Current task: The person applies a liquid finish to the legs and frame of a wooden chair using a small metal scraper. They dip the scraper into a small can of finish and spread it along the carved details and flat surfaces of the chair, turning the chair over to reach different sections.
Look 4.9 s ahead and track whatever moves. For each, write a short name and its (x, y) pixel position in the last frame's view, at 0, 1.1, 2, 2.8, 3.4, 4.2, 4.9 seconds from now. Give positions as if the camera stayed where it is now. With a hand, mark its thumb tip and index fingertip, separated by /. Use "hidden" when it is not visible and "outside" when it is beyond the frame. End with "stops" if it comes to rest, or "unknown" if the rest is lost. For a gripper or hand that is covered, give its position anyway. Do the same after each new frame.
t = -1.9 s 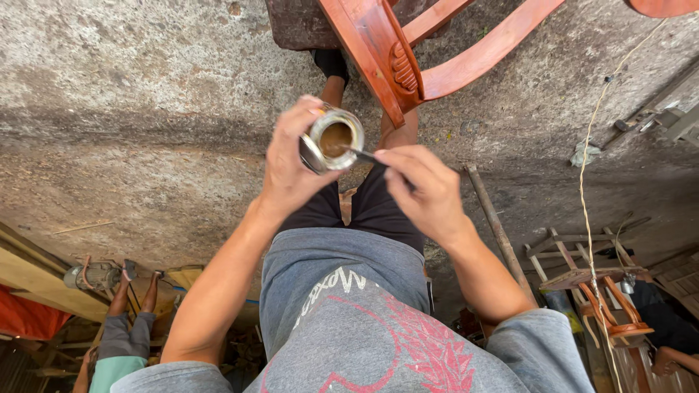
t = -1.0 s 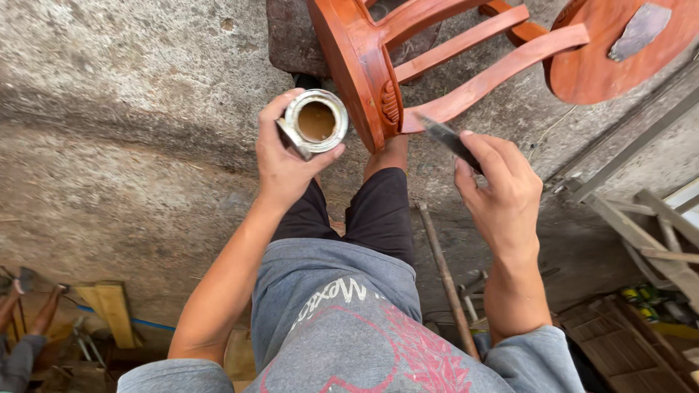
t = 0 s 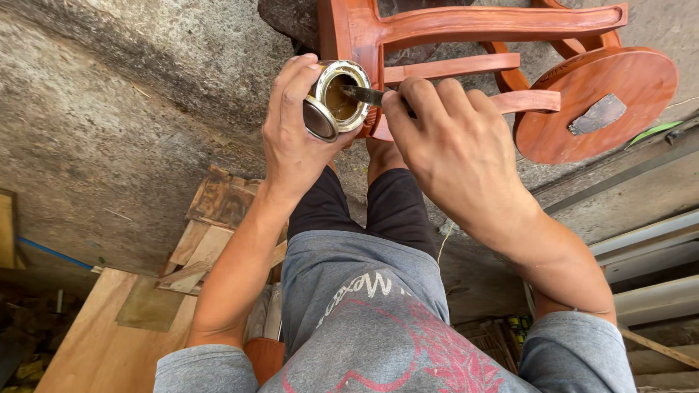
small metal can of finish: (341, 97) (314, 99) (316, 101) (317, 101) (336, 125) (387, 158) (363, 141)
small knife-shaped metal scraper: (374, 97) (417, 49) (402, 58) (404, 49) (422, 105) (449, 112) (451, 86)
round metal can lid: (319, 120) (292, 123) (295, 125) (296, 124) (307, 146) (357, 175) (334, 159)
left hand: (359, 120)/(316, 68) (341, 126)/(285, 75) (342, 127)/(289, 78) (344, 127)/(291, 78) (360, 155)/(308, 96) (400, 186)/(372, 132) (375, 171)/(349, 116)
right hand: (409, 128)/(396, 90) (440, 74)/(425, 47) (420, 83)/(405, 58) (426, 79)/(412, 55) (435, 120)/(432, 102) (451, 131)/(461, 112) (454, 117)/(457, 90)

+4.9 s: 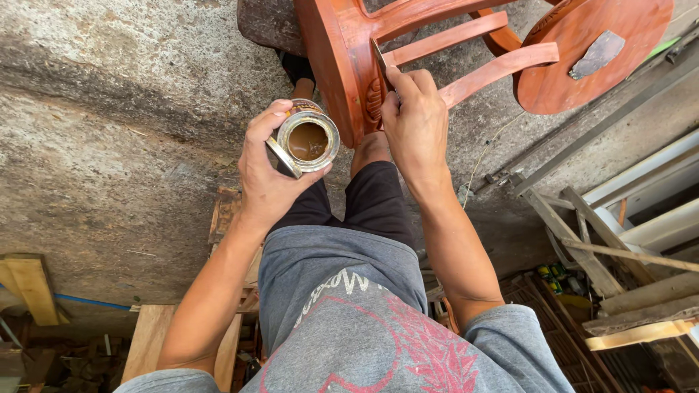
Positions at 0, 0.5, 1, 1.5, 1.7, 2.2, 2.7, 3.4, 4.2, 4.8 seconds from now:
small metal can of finish: (307, 136) (304, 124) (302, 125) (306, 125) (309, 123) (413, 167) (479, 164) (529, 160) (518, 160) (524, 158)
small knife-shaped metal scraper: (382, 66) (400, 82) (404, 82) (403, 85) (402, 79) (453, 120) (500, 133) (567, 163) (551, 163) (556, 162)
carved reddish wooden chair with round seat: (399, 38) (399, 38) (399, 38) (399, 38) (399, 38) (399, 38) (399, 38) (399, 28) (385, 26) (396, 42)
round metal can lid: (283, 159) (278, 145) (277, 144) (280, 145) (283, 143) (396, 183) (494, 174) (527, 169) (515, 167) (520, 163)
left hand: (329, 163)/(282, 114) (323, 153)/(282, 100) (321, 151)/(282, 100) (324, 152)/(287, 100) (325, 152)/(290, 98) (408, 191)/(422, 146) (489, 191)/(519, 135) (480, 3)/outside outside (476, 51)/(434, 42)
right hand: (394, 95)/(389, 68) (400, 111)/(400, 89) (407, 110)/(407, 86) (411, 108)/(410, 86) (408, 108)/(406, 84) (436, 145)/(426, 137) (491, 150)/(479, 137) (542, 179)/(534, 147) (527, 177)/(527, 148) (532, 170)/(532, 149)

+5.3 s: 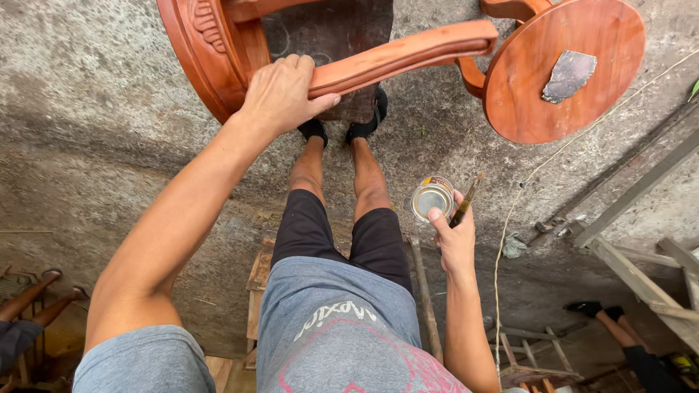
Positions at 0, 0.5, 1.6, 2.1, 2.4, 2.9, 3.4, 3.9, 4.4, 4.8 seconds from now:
small metal can of finish: (434, 198) (424, 198) (341, 203) (304, 198) (301, 185) (294, 168) (303, 206) (254, 204) (258, 204) (266, 204)
small knife-shaped metal scraper: (465, 203) (456, 203) (372, 199) (356, 151) (345, 134) (318, 133) (322, 151) (270, 178) (253, 199) (256, 207)
carved reddish wooden chair with round seat: (289, 38) (288, 60) (297, 87) stops
round metal can lid: (433, 203) (422, 204) (333, 211) (299, 204) (296, 190) (291, 176) (267, 240) (252, 222) (255, 221) (263, 221)
left hand: (336, 98)/(305, 71) (326, 131)/(298, 99) (338, 230)/(334, 197) (318, 215)/(288, 185) (316, 201)/(286, 177) (311, 176)/(276, 167) (296, 233)/(244, 226) (282, 215)/(226, 203) (281, 215)/(230, 200) (288, 215)/(238, 197)
right hand: (432, 211)/(453, 191) (422, 212)/(444, 190) (348, 224)/(367, 187) (363, 164)/(364, 150) (354, 151)/(351, 134) (338, 147)/(334, 138) (329, 168)/(328, 171) (288, 187)/(272, 177) (269, 208)/(254, 191) (269, 211)/(259, 200)

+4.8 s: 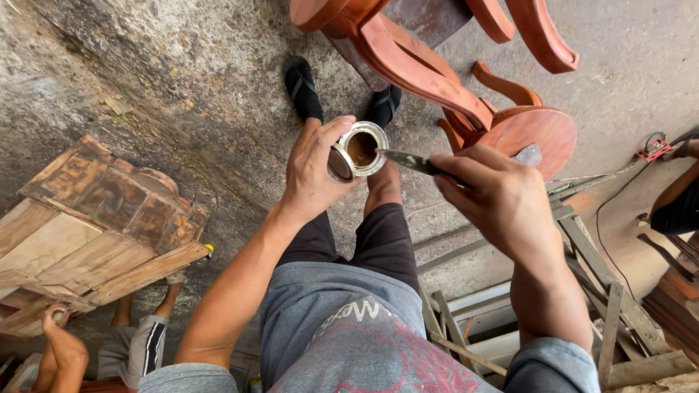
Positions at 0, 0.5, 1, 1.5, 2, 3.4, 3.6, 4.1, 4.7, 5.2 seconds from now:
small metal can of finish: (362, 148) (381, 153) (376, 205) (367, 213) (372, 200) (379, 181) stops
small knife-shaped metal scraper: (415, 163) (488, 120) (477, 122) (484, 118) (484, 93) (503, 93) (501, 92) (504, 90) (495, 96) (498, 94)
round metal can lid: (340, 165) (371, 161) (367, 205) (352, 214) (358, 201) (364, 182) stops
left hand: (363, 173)/(347, 120) (381, 174)/(374, 135) (386, 211)/(374, 182) (385, 216)/(355, 210) (386, 203)/(360, 188) (390, 189)/(362, 163) (389, 190)/(361, 163) (389, 190)/(362, 167) (392, 188)/(366, 163) (392, 190)/(364, 162)
right hand: (439, 180)/(437, 162) (497, 130)/(494, 117) (491, 128)/(479, 118) (505, 135)/(490, 128) (503, 110)/(485, 106) (505, 111)/(494, 100) (506, 110)/(495, 98) (505, 109)/(497, 99) (497, 115)/(488, 102) (498, 106)/(491, 98)

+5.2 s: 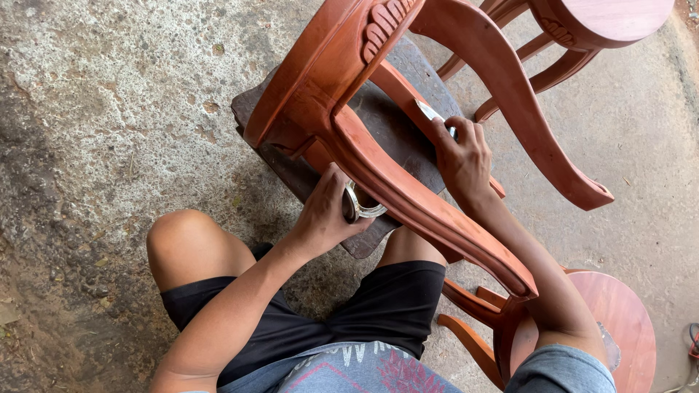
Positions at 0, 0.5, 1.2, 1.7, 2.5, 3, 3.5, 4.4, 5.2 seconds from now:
small metal can of finish: (365, 201) (364, 201) (362, 201) (364, 201) (363, 201) (363, 203) (359, 201) (366, 181) (456, 256)
small knife-shaped metal scraper: (437, 119) (429, 122) (434, 120) (432, 124) (428, 127) (437, 118) (429, 114) (438, 155) (451, 316)
round metal can lid: (349, 204) (348, 206) (345, 205) (346, 205) (346, 205) (345, 206) (342, 207) hidden (434, 249)
left hand: (375, 220)/(351, 163) (373, 220)/(351, 167) (370, 221)/(352, 164) (372, 222)/(350, 158) (370, 222)/(351, 161) (369, 222)/(353, 168) (367, 225)/(340, 165) (364, 224)/(347, 168) (448, 295)/(458, 218)
right hand: (439, 134)/(434, 119) (441, 139)/(427, 119) (441, 141)/(434, 122) (438, 146)/(431, 125) (435, 147)/(426, 128) (441, 137)/(435, 120) (435, 135)/(428, 117) (453, 177)/(451, 164) (450, 321)/(437, 315)

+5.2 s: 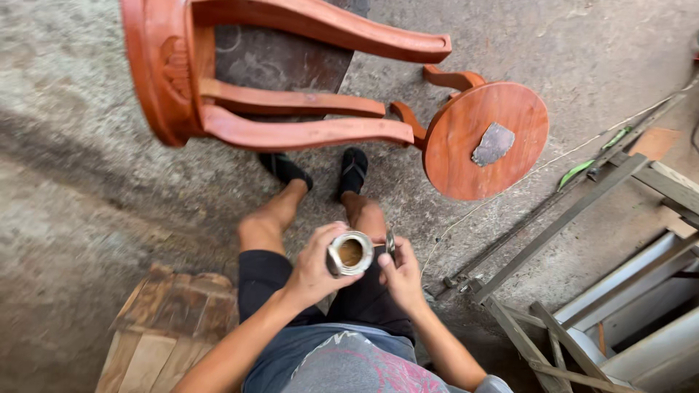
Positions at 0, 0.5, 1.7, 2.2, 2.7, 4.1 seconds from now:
small metal can of finish: (351, 252) (421, 271) (368, 203) (368, 203) (375, 201) (229, 95)
small knife-shaped metal scraper: (391, 245) (447, 273) (396, 206) (395, 206) (400, 204) (333, 64)
carved reddish wooden chair with round seat: (246, 71) (246, 71) (246, 71) (292, 89) (279, 85) (291, 64)
round metal can lid: (333, 262) (416, 280) (368, 212) (368, 210) (374, 206) (222, 114)
left hand: (358, 274)/(340, 230) (426, 291)/(429, 246) (344, 189)/(343, 114) (304, 68)/(289, 49) (289, 69)/(275, 45) (242, 131)/(243, 74)
right hand: (385, 256)/(385, 244) (433, 281)/(422, 255) (368, 219)/(373, 209) (369, 215)/(374, 205) (375, 209)/(383, 198) (325, 85)/(335, 66)

